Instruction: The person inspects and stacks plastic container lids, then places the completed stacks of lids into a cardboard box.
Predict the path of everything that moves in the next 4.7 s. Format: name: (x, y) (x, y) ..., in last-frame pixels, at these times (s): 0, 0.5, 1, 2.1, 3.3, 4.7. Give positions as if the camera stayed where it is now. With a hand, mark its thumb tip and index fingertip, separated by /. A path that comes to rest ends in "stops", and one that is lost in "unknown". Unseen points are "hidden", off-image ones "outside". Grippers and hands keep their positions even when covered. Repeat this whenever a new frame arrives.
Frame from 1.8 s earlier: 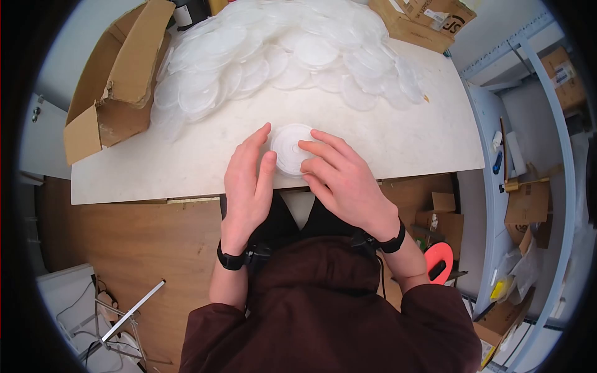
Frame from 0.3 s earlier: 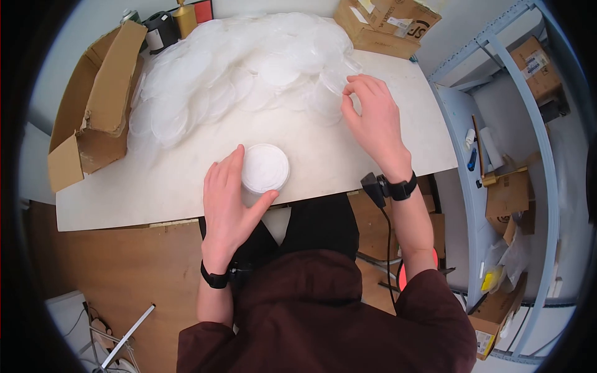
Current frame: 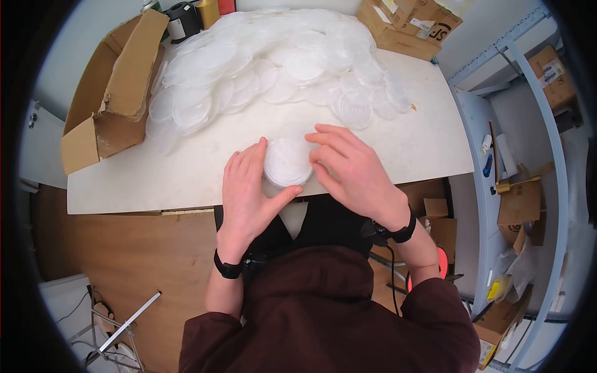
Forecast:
translucent plastic lid: hidden hidden hidden hidden (352, 87) (322, 129)
right hand: (323, 163)/(323, 156) (319, 168)/(317, 157) (359, 136)/(360, 130) (351, 132)/(352, 127) (362, 105)/(363, 102) (338, 151)/(339, 145)

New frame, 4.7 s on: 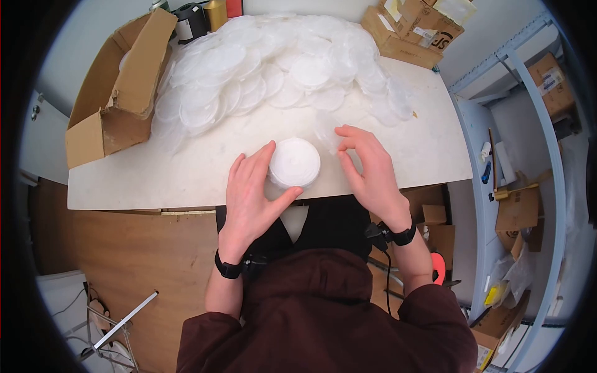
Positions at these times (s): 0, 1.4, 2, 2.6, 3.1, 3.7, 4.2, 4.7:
nested translucent plastic lids: (390, 108) (390, 108) (393, 108) (386, 125) (312, 207) (310, 201) (295, 156) hidden
translucent plastic lid: hidden hidden hidden hidden (382, 112) (382, 112) (389, 110) (388, 124)
left hand: (293, 190)/(271, 142) (298, 189)/(275, 141) (295, 191)/(279, 149) (294, 191)/(276, 147) (327, 252)/(306, 207) (301, 242)/(297, 214) (283, 152)/(278, 130) (317, 186)/(293, 133)
right hand: (341, 156)/(343, 149) (320, 188)/(319, 179) (403, 120)/(404, 113) (398, 147)/(399, 142) (325, 240)/(331, 233) (314, 236)/(317, 229) (393, 129)/(395, 122) (393, 141)/(395, 136)

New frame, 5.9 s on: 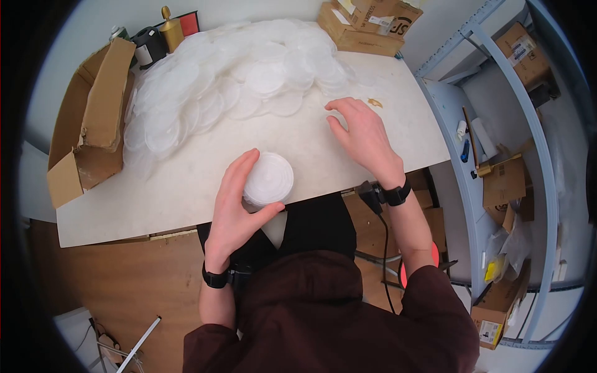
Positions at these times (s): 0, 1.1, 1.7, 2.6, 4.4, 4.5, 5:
stack of translucent plastic lids: (268, 179) (266, 182) (270, 183) (57, 79) hidden hidden hidden
translucent plastic lid: (338, 95) (263, 176) hidden hidden hidden hidden hidden
left hand: (278, 208)/(256, 152) (282, 208)/(242, 142) (277, 208)/(250, 161) unknown
right hand: (333, 123)/(330, 115) (292, 200)/(289, 195) (289, 184)/(285, 157) (266, 173)/(261, 144) (257, 176)/(255, 168) (256, 177)/(256, 170) (257, 179)/(257, 174)

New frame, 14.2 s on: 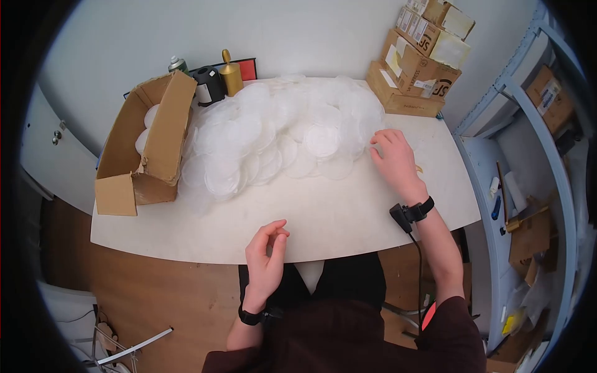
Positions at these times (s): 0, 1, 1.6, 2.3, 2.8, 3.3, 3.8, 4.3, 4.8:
translucent plastic lid: hidden hidden (356, 147) (311, 229) hidden hidden hidden hidden hidden
translucent plastic lid: hidden hidden hidden hidden hidden (346, 162) (312, 233) hidden hidden
translucent plastic lid: hidden hidden hidden hidden hidden hidden (335, 167) (347, 171) (329, 204)
left hand: (282, 234)/(284, 223) (318, 249)/(296, 210) (314, 256)/(296, 210) (314, 257)/(297, 211) (315, 257)/(304, 217) (314, 256)/(298, 212) (315, 257)/(296, 209) (316, 257)/(302, 217) (316, 256)/(294, 210)
right hand: (376, 148)/(376, 143) (356, 158)/(358, 151) (359, 171)/(361, 167) (331, 253)/(329, 247) (351, 160)/(353, 151) (359, 180)/(362, 177) (327, 256)/(326, 251) (346, 193)/(343, 187) (348, 215)/(349, 211)

